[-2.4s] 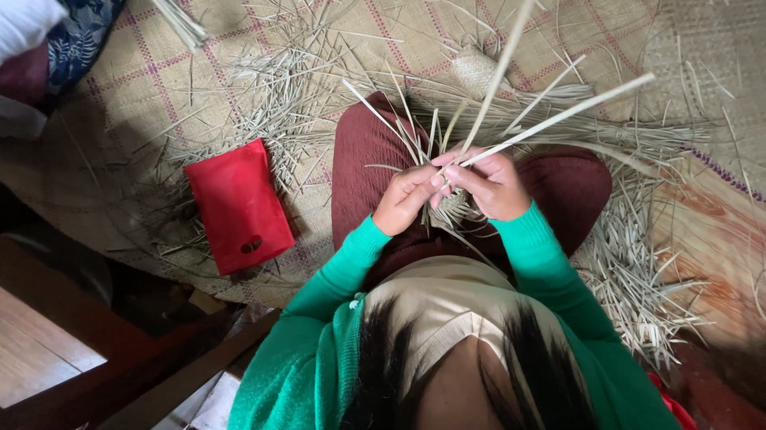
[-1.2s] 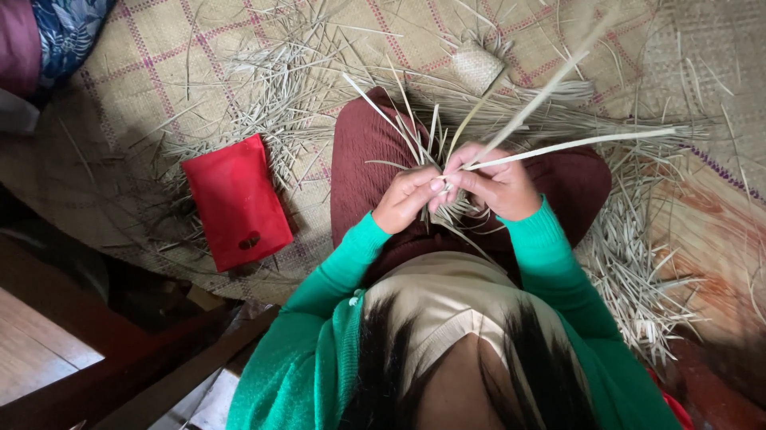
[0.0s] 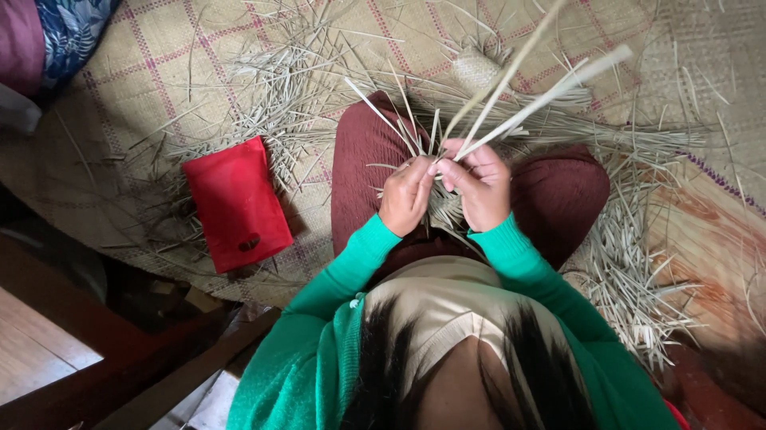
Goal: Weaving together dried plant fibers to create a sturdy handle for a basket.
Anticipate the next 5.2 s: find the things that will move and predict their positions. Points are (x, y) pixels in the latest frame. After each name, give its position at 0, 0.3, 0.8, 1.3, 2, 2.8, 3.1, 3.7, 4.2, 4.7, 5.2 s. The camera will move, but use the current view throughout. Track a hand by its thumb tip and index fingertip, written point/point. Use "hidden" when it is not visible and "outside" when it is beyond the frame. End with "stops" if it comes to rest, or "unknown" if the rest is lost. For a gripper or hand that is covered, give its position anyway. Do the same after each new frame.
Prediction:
left hand: (432, 168)/(440, 171) (429, 167)/(443, 172) (425, 161)/(437, 166) (431, 164)/(444, 179) (435, 168)/(442, 183) (430, 165)/(444, 169) (453, 181)/(450, 172) (438, 167)/(450, 175) (435, 167)/(450, 170) (450, 180)/(454, 180) (453, 173)/(454, 192)
right hand: (440, 164)/(447, 146) (445, 159)/(448, 151) (446, 157)/(455, 153) (454, 150)/(455, 147) (449, 155)/(450, 151) (453, 155)/(453, 155) (455, 152)/(457, 154) (445, 162)/(446, 154) (463, 147)/(462, 135) (446, 163)/(448, 155) (452, 166)/(461, 164)

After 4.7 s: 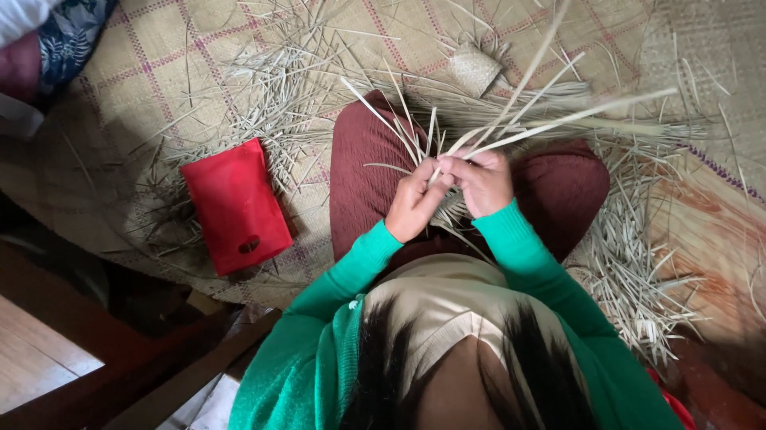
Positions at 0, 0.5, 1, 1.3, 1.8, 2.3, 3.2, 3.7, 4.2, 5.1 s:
bunch of long dried fiber strips: (461, 153) (455, 155) (387, 121) (325, 123) (287, 118) (242, 29) (411, 126) (499, 167) (524, 171) (498, 163)
small unfinished woven basket with loose ends: (449, 208) (449, 208) (449, 208) (443, 213) (588, 71) (489, 91) stops
left hand: (448, 179)/(451, 179) (450, 172)/(452, 191) (377, 168)/(391, 170) (332, 137)/(351, 149) (295, 133)/(314, 139) (259, 68)/(282, 62) (390, 137)/(390, 154) (449, 81)/(455, 78) (474, 192)/(488, 192) (497, 169)/(511, 168)
right hand: (444, 162)/(446, 154) (450, 164)/(459, 163) (550, 124)/(562, 110) (454, 223)/(446, 199) (596, 87)/(614, 73) (535, 69)/(553, 35) (426, 128)/(425, 140) (511, 183)/(510, 184) (529, 176)/(521, 183) (508, 189)/(498, 196)

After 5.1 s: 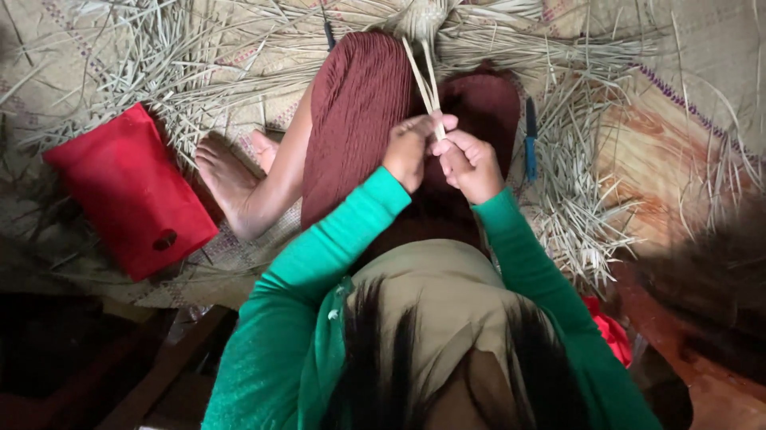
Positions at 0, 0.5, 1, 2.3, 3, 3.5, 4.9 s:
bunch of long dried fiber strips: (434, 113) (402, 126) (427, 157) (403, 75) (404, 100) (404, 100) (416, 104)
left hand: (434, 120)/(449, 118) (267, 64)/(247, 48) (425, 149)/(413, 153) (384, 125)/(401, 127) (388, 131)/(394, 130) (394, 134)/(398, 129) (400, 133)/(405, 130)
right hand: (448, 144)/(437, 154) (447, 159)/(441, 170) (448, 163)/(443, 177) (439, 113)/(437, 103) (396, 127)/(401, 126) (403, 124)/(404, 122) (405, 120)/(405, 124)

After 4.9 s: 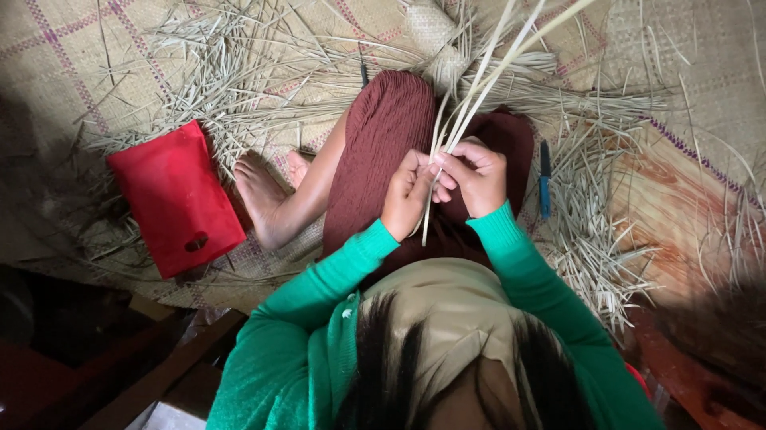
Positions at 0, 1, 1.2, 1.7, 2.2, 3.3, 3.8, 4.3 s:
bunch of long dried fiber strips: (450, 141) (457, 136) (457, 132) (458, 128) (457, 128) (457, 130) (466, 130) (456, 132)
left hand: (434, 166)/(438, 164) (448, 160)/(452, 164) (450, 158)/(453, 161) (442, 150)/(450, 155) (443, 149)/(451, 155) (451, 153)/(454, 157) (454, 158)/(462, 164) (443, 150)/(451, 161)
right hand: (440, 154)/(440, 158) (453, 155)/(456, 151) (450, 156)/(455, 153) (457, 143)/(458, 145) (464, 138)/(462, 139) (459, 146)/(458, 146) stops

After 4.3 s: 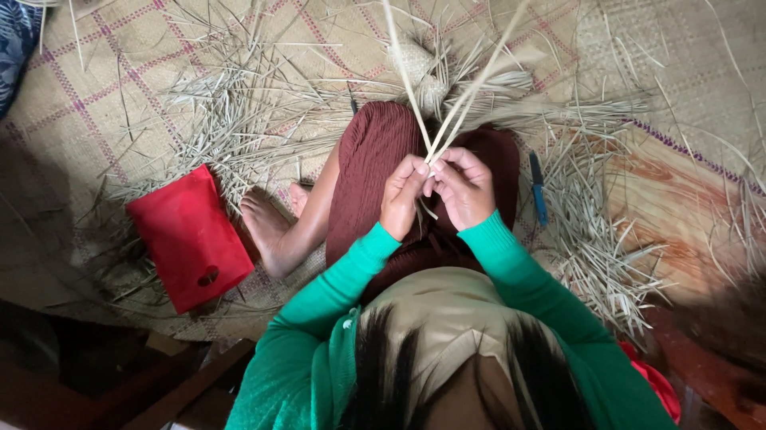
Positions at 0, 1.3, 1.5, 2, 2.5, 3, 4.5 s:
left hand: (424, 165)/(433, 175) (418, 165)/(422, 160) (421, 166)/(424, 161) (423, 166)/(435, 168) (433, 168)/(442, 173) (430, 167)/(437, 171) (438, 174)/(447, 176)

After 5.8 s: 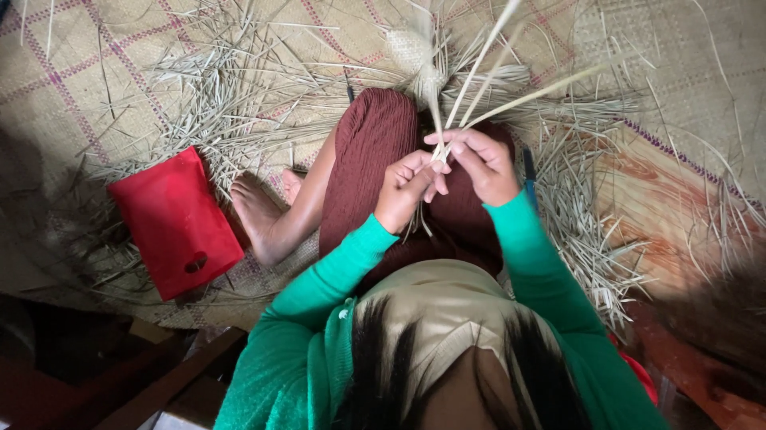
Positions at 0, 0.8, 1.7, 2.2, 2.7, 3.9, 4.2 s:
left hand: (437, 164)/(446, 168) (433, 163)/(446, 165) (440, 168)/(446, 174) (432, 145)/(437, 142) (444, 154)/(448, 140) (434, 159)/(439, 152) (438, 150)/(448, 136)
right hand: (451, 146)/(437, 140) (459, 125)/(456, 115) (444, 154)/(445, 158) (434, 161)/(442, 162) (446, 157)/(451, 160) (443, 161)/(444, 167) (448, 158)/(447, 160)

